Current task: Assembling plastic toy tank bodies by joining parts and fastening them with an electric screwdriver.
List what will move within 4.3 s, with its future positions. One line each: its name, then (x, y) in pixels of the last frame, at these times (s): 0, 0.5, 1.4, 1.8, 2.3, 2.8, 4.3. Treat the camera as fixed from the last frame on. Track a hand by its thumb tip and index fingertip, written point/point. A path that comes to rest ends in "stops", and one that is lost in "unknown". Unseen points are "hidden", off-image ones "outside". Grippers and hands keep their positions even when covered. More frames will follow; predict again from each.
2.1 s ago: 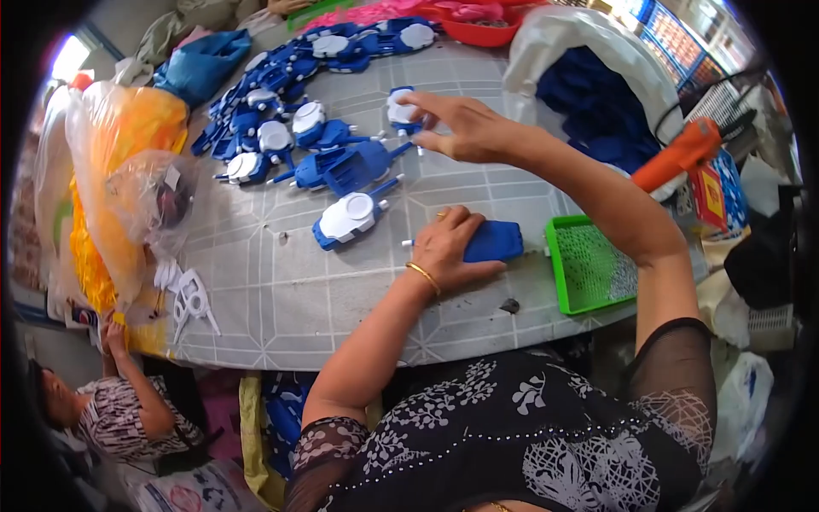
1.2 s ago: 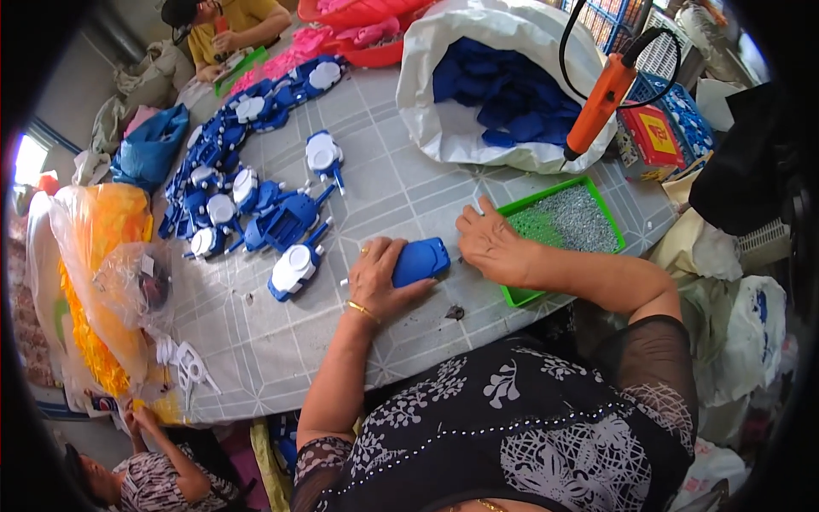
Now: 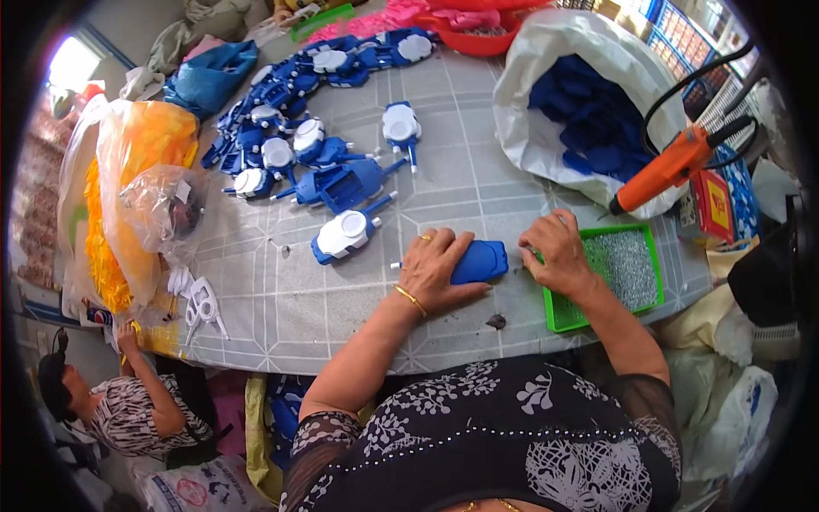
orange electric screwdriver: (663, 170) (677, 163) (682, 179) (670, 212) (659, 211) (654, 214) (607, 197)
right hand: (527, 254)/(525, 245) (671, 178)/(693, 159) (632, 169)/(644, 174) (625, 203)/(633, 206) (610, 203)/(621, 206) (606, 206)/(616, 212) (542, 204)/(556, 203)

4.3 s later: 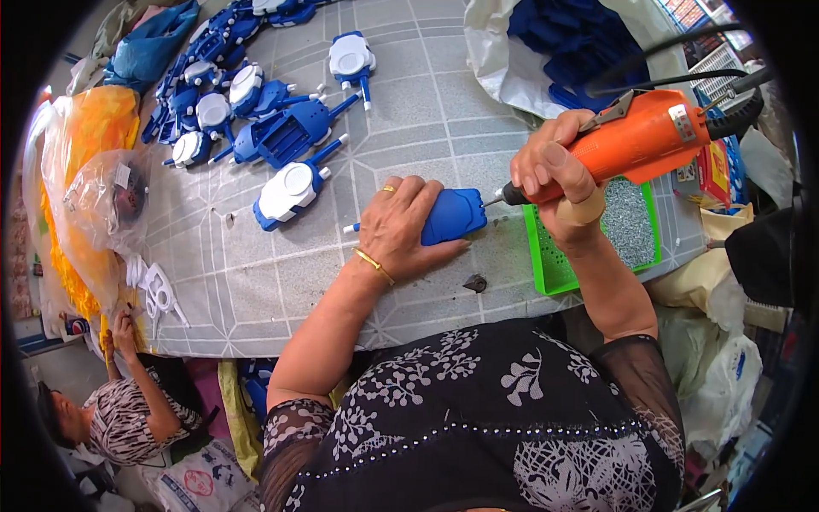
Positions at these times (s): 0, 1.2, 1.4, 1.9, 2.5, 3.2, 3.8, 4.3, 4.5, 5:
orange electric screwdriver: (621, 145) (577, 143) (617, 163) (661, 114) (702, 130) stops
blue and white toy tank body: (440, 216) (439, 215) (442, 214) (272, 389) hidden hidden hidden hidden hidden hidden
blue and white toy tank body: (288, 193) (288, 193) (288, 193) (288, 193) (302, 181) (390, 196) (398, 168) (438, 176) (438, 183) (443, 192)
blue plastic cover plate: hidden hidden hidden hidden hidden hidden (556, 71) (556, 71) (556, 71) (550, 94)
left hand: (458, 245)/(441, 191) (453, 242)/(438, 188) (461, 242)/(448, 188) (291, 387)/(253, 385) (333, 197)/(296, 166) (411, 220)/(378, 171) (369, 167)/(407, 155) (440, 221)/(423, 150) (436, 214)/(419, 165) (456, 218)/(439, 169)
right hand: (540, 148)/(555, 147) (481, 168)/(511, 171) (527, 170)/(540, 158) (607, 124)/(634, 97) (546, 91)/(543, 68) (567, 60)/(550, 45) (412, 218)/(414, 123) (490, 136)/(476, 100) (548, 98)/(551, 85) (550, 97)/(553, 82)

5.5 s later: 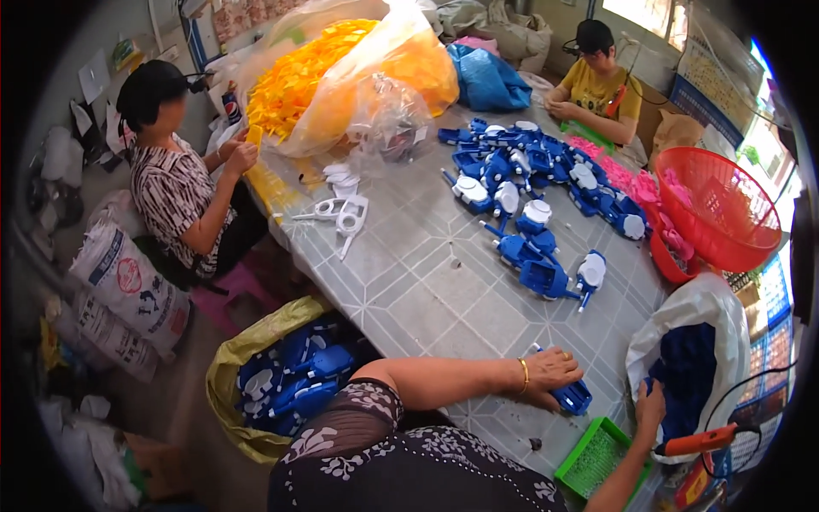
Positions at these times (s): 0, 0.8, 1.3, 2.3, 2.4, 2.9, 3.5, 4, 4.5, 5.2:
blue plastic cover plate: (648, 384) (649, 385) (648, 383) (648, 384) (648, 384) (647, 385) (652, 384) (660, 370) (606, 370) (594, 364)
left hand: (552, 408)/(577, 377) (547, 410)/(575, 381) (548, 410)/(575, 380) (549, 412)/(571, 383) (549, 412)/(572, 383) (546, 411)/(570, 383) (548, 413)/(570, 386) (556, 411)/(580, 371) (571, 394)/(584, 371) (574, 386)/(584, 368)
right hand: (645, 385)/(656, 381) (645, 385)/(657, 379) (646, 384)/(657, 379) (646, 388)/(658, 378) (646, 388)/(658, 378) (645, 389)/(656, 379) (643, 395)/(663, 376) (661, 373)/(644, 362) (568, 376)/(589, 349) (585, 381)/(601, 355)

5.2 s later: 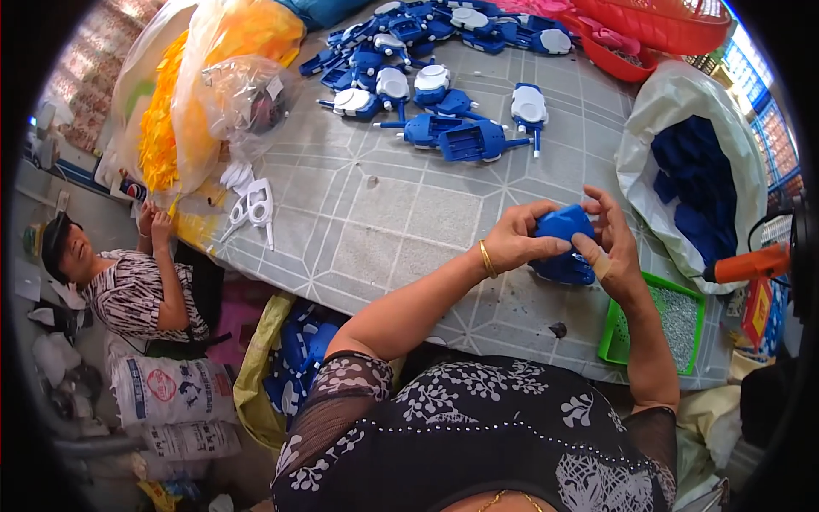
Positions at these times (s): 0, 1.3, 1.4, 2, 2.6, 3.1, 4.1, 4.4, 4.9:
blue and white toy tank body: (563, 268) (563, 268) (563, 268) (561, 256) (567, 258) (565, 258) (546, 242) (546, 243) (554, 247)
blue plastic cover plate: (563, 228) (565, 229) (566, 227) (608, 191) (590, 202) (584, 220) (569, 246) (564, 245) (567, 252)
left hand: (566, 251)/(570, 221) (559, 220)/(562, 197) (559, 215)/(561, 195) (566, 279)/(566, 218) (561, 286)/(568, 245) (562, 284)/(570, 245) (552, 274)/(558, 219) (551, 277)/(560, 221) (559, 279)/(571, 233)
right hand: (577, 239)/(582, 199) (575, 251)/(583, 211) (576, 250)/(585, 211) (616, 212)/(625, 185) (603, 218)/(608, 192) (591, 243)/(604, 213) (578, 274)/(583, 238) (577, 273)/(581, 241) (571, 274)/(574, 245)

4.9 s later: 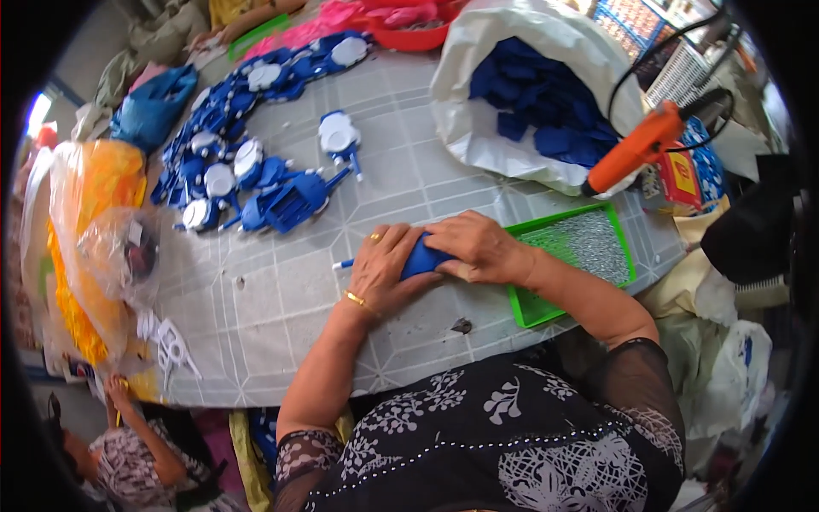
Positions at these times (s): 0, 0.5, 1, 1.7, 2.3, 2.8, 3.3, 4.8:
orange electric screwdriver: (636, 148) (640, 141) (615, 187) (608, 192) (607, 182) (499, 180) (478, 183) (453, 203)
right hand: (448, 267)/(432, 242) (617, 155)/(619, 130) (560, 193)/(568, 184) (550, 201)/(558, 190) (559, 179)/(565, 179) (466, 187)/(476, 184) (455, 189)/(466, 184) (453, 202)/(470, 193)

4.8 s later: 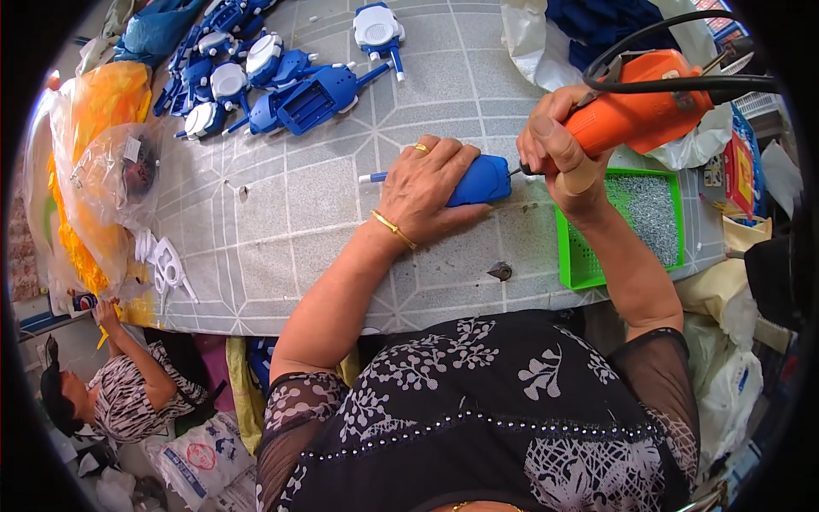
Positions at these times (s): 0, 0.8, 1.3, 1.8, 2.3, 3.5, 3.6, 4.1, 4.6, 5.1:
orange electric screwdriver: (621, 115) (679, 72) (732, 139) stops
blue and white toy tank body: (466, 182) (388, 179) (292, 358) hidden hidden hidden hidden hidden hidden hidden
blue and white toy tank body: (377, 29) (377, 29) (377, 29) (374, 28) (394, 221) (494, 198) (484, 194) (456, 186) stops
blue plastic cover plate: (485, 179) (411, 169) (289, 348) hidden hidden hidden hidden hidden hidden hidden
blue plastic cover plate: (594, 59) (594, 59) (594, 59) (594, 59) (594, 59) (566, 56) (578, 54) (491, 164) (490, 172) (488, 179)
left hand: (481, 212)/(476, 155) (410, 213)/(383, 154) (306, 357)/(275, 356) (325, 339)/(304, 328) (415, 230)/(376, 170) (489, 225)/(489, 169) (481, 222)/(483, 167) (486, 216)/(466, 140) (478, 221)/(461, 153) (473, 218)/(458, 153)
right hand: (528, 120)/(549, 114) (619, 73)/(628, 55) (569, 48)/(572, 44) (388, 58)/(406, 46) (444, 185)/(427, 170) (570, 70)/(575, 55) (571, 68)/(574, 55) (510, 145)/(499, 132) (508, 195)/(489, 147) (509, 201)/(493, 159)

